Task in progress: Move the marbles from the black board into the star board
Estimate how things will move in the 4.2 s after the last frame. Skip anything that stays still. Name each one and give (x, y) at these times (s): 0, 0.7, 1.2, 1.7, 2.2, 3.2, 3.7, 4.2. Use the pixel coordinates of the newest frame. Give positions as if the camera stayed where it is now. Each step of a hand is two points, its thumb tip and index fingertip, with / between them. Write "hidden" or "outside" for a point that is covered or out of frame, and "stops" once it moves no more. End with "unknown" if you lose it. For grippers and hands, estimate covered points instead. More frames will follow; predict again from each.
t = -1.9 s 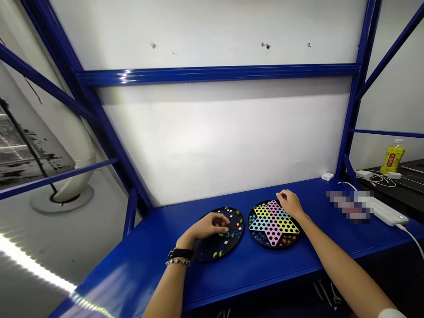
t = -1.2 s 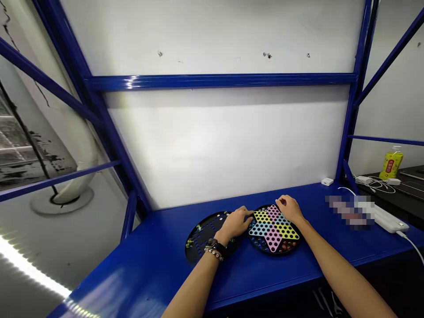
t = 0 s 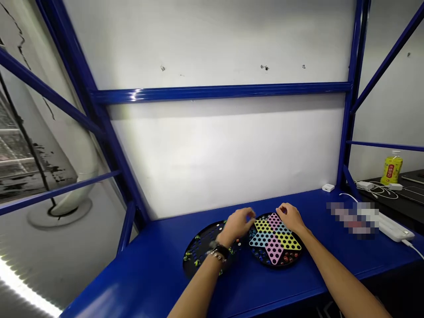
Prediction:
left hand: (253, 220)/(254, 218) (221, 218)/(221, 220) (200, 230)/(197, 234) (204, 237)/(203, 238) (235, 254)/(232, 250) unknown
right hand: (277, 208)/(280, 216) (276, 209)/(280, 217) (277, 210)/(281, 217) (277, 210)/(282, 217) (277, 210)/(283, 218) (277, 211)/(283, 218) (283, 193)/(278, 210) unknown

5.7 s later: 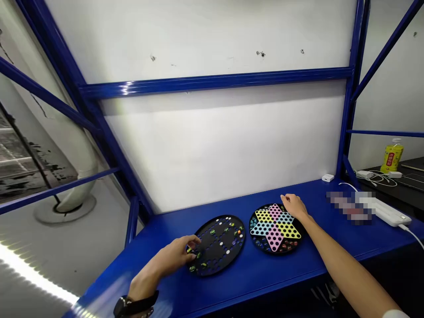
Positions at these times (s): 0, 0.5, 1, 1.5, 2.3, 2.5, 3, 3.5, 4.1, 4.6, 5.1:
left hand: (193, 256)/(201, 246) (190, 251)/(193, 250) (203, 261)/(206, 261) (221, 234)/(223, 234) (240, 224)/(240, 225) (238, 223)/(239, 226) (296, 219)/(295, 216) (236, 211)/(236, 210) (212, 223)/(212, 224) (209, 244)/(210, 244) (216, 243)/(213, 252)
right hand: (282, 196)/(287, 205) (282, 198)/(288, 207) (281, 198)/(288, 207) (282, 198)/(287, 206) (280, 198)/(286, 206) (280, 198)/(286, 207) (294, 181)/(290, 194) (288, 187)/(288, 199) (297, 219)/(304, 226) (307, 211)/(307, 224) (295, 225)/(295, 229)

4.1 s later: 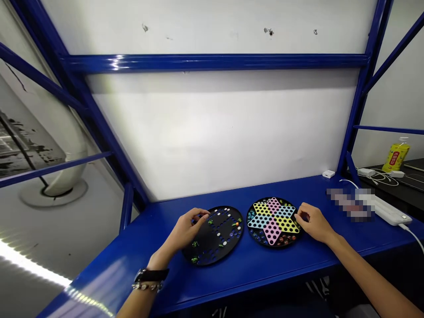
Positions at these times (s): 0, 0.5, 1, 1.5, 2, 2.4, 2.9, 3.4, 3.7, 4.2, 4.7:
handful of green glass marbles: (195, 253) hidden hidden hidden hidden hidden hidden (220, 240) (217, 245) (205, 251) (195, 243)
left hand: (208, 214)/(208, 215) (205, 235)/(205, 234) (212, 235)/(208, 242) (214, 235)/(205, 252) (214, 236)/(202, 255) (212, 236)/(200, 254) (211, 236)/(201, 256) (232, 242)/(233, 236) (230, 246)/(224, 254) (218, 242)/(206, 261) (208, 233)/(192, 251)
right hand: (296, 215)/(302, 222) (306, 207)/(305, 220) (293, 220)/(292, 224) (293, 218)/(299, 228) (291, 196)/(296, 208) (278, 198)/(279, 202) stops

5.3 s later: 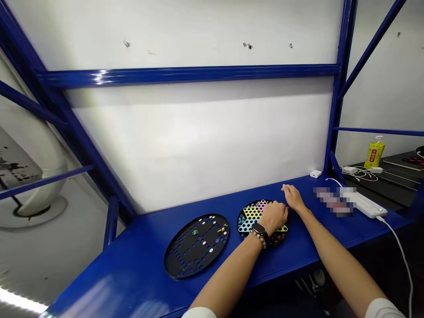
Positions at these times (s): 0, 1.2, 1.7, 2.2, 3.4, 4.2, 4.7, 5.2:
green swirl glass marble: (195, 232) (195, 232) (195, 232) (195, 232) (205, 231) (233, 231) hidden hidden
left hand: (287, 207)/(283, 213) (226, 219)/(224, 221) (228, 224)/(227, 226) (286, 219)/(287, 217) (198, 235)/(208, 228) (233, 231)/(234, 231) (284, 216)/(286, 216) (286, 222)/(290, 218)
right hand: (284, 185)/(281, 192) (285, 184)/(282, 192) (283, 186)/(282, 195) (283, 186)/(282, 194) (280, 190)/(280, 199) (280, 190)/(280, 199) stops

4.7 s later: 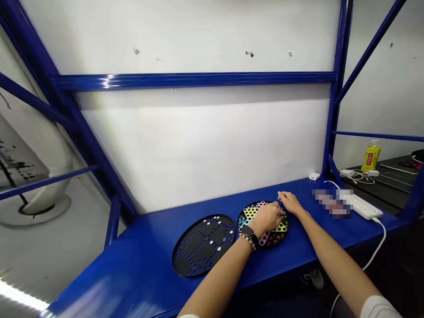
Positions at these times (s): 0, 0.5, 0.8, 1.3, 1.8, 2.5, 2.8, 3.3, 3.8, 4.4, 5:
round black board with printed reverse side: (204, 245) (204, 245) (204, 245) (204, 245) (204, 245) (198, 242) (186, 210) (263, 217) (264, 221) (263, 226) (264, 226)
left hand: (283, 217)/(285, 217) (286, 222)/(289, 219) (289, 227)/(287, 219) (292, 226)/(288, 218) (288, 236)/(282, 215) (200, 266)/(192, 274) (167, 206)/(162, 214) (244, 201)/(240, 208) (244, 211)/(240, 216) (241, 215)/(241, 218) (242, 214)/(244, 214)
right hand: (279, 192)/(279, 201) (277, 193)/(277, 202) (276, 193)/(276, 203) (276, 193)/(276, 202) (276, 193)/(276, 202) (274, 198)/(278, 205) (274, 192)/(276, 200) (272, 196)/(277, 200) (274, 205)/(279, 207) (275, 209)/(276, 211) (270, 211)/(271, 205)

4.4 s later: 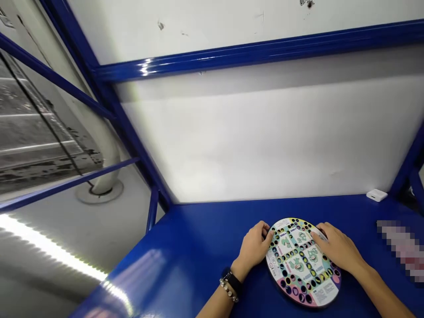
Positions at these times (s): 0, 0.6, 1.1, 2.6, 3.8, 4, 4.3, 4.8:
round black board with printed reverse side: (303, 262) (303, 258) (300, 253) (298, 251) (220, 242) stops
left hand: (272, 232)/(270, 234) (272, 230)/(274, 229) (274, 239)/(278, 225) (274, 236)/(268, 236) (246, 265)/(249, 252) (287, 282)/(285, 266) (285, 271)/(283, 268) (284, 273)/(284, 271)
right hand: (315, 232)/(315, 234) (309, 236)/(308, 224) (299, 253)/(301, 226) (315, 230)/(321, 236) (327, 221)/(324, 232) (324, 222)/(326, 236) (320, 225)/(327, 239) (319, 227)/(324, 240)

